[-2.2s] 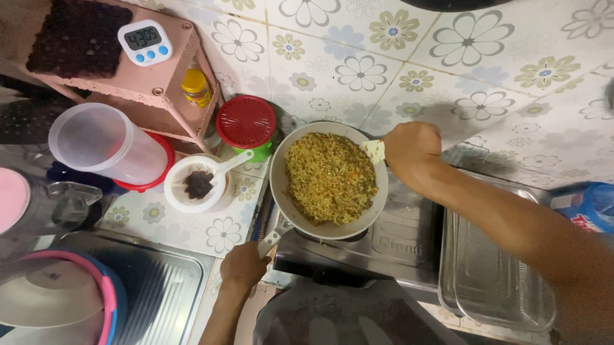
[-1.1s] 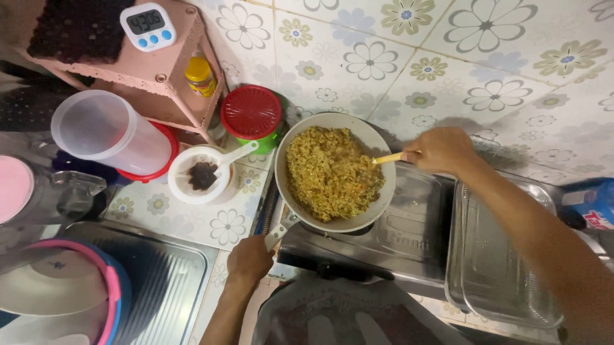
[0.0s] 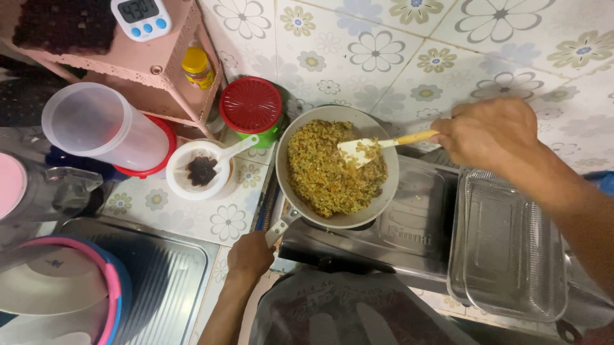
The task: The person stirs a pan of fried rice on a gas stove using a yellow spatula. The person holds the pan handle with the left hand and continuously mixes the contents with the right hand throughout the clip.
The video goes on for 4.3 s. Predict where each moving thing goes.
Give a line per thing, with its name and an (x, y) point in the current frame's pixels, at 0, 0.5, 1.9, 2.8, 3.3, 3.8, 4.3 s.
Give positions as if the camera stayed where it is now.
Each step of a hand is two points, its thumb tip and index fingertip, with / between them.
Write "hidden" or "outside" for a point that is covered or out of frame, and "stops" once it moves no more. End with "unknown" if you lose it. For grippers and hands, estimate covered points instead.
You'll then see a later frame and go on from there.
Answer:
yellow-handled spatula with cream head: (391, 143) (391, 133) (386, 142) (396, 130) (393, 117) (356, 125) (381, 142)
right hand: (436, 142)/(443, 135) (449, 134)/(452, 144) (415, 141)/(414, 134) (444, 127)/(437, 122) (436, 119)/(441, 121) (380, 125)/(389, 128) (408, 141)/(405, 135)

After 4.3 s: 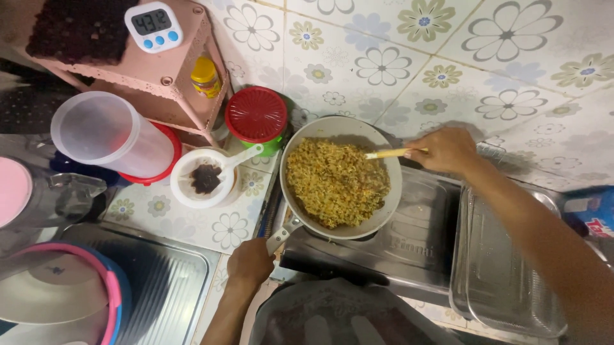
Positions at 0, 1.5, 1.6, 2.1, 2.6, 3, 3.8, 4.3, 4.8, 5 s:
yellow-handled spatula with cream head: (382, 153) (391, 142) (383, 142) (377, 162) (389, 158) (395, 157) (378, 143) (383, 151) (377, 125) (340, 133)
right hand: (409, 154)/(406, 147) (430, 152)/(437, 162) (413, 146)/(428, 151) (390, 162)/(387, 159) (425, 157)/(423, 151) (442, 158)/(438, 149) (411, 153)/(415, 147) (415, 159)/(414, 154) (406, 132)/(408, 131) (373, 131)/(371, 124)

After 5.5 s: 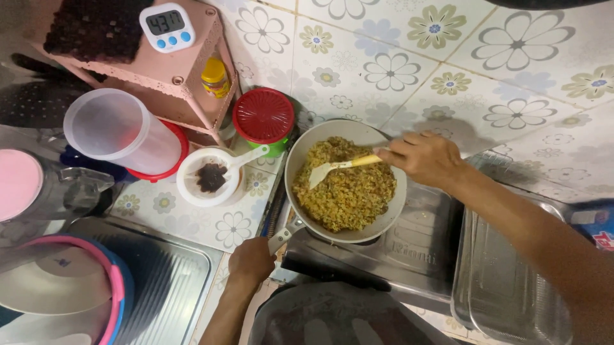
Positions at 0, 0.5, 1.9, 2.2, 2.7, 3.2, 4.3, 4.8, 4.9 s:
yellow-handled spatula with cream head: (349, 164) (359, 140) (391, 127) (361, 133) (356, 163) (388, 142) (384, 176) (393, 173) (395, 176)
right hand: (387, 149)/(377, 149) (401, 128)/(407, 128) (444, 127)/(430, 123) (387, 131)/(399, 134) (385, 156)/(389, 154) (452, 144)/(423, 138) (407, 174)/(411, 179) (431, 172)/(436, 186) (426, 176)/(437, 194)

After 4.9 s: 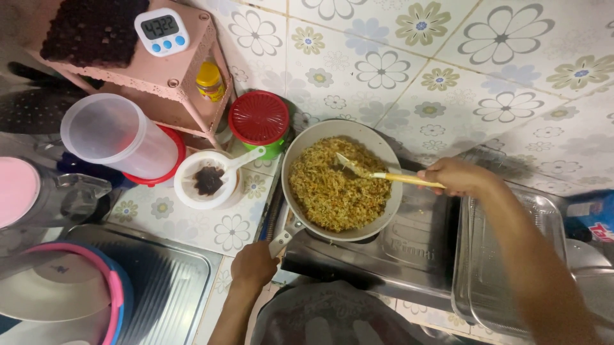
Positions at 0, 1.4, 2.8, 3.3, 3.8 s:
yellow-handled spatula with cream head: (387, 175) (373, 191) (394, 190) (393, 176) (410, 153)
right hand: (417, 175)/(429, 192) (411, 221)/(408, 214) (424, 229)/(428, 223) (423, 208)/(421, 198) (454, 174)/(450, 176)

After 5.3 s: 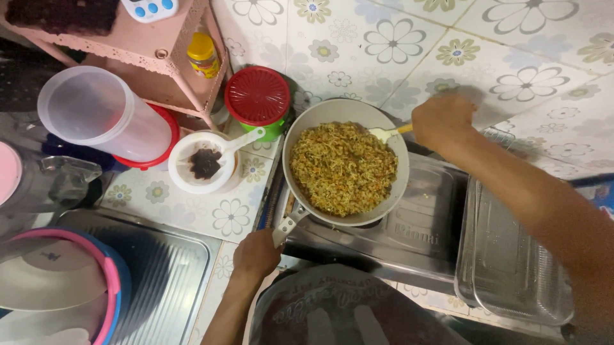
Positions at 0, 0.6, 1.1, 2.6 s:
yellow-handled spatula with cream head: (394, 131) (373, 145) (375, 131) (390, 143)
right hand: (416, 131)/(427, 138) (406, 124)/(422, 145) (405, 109)/(410, 124) (428, 133)/(429, 137)

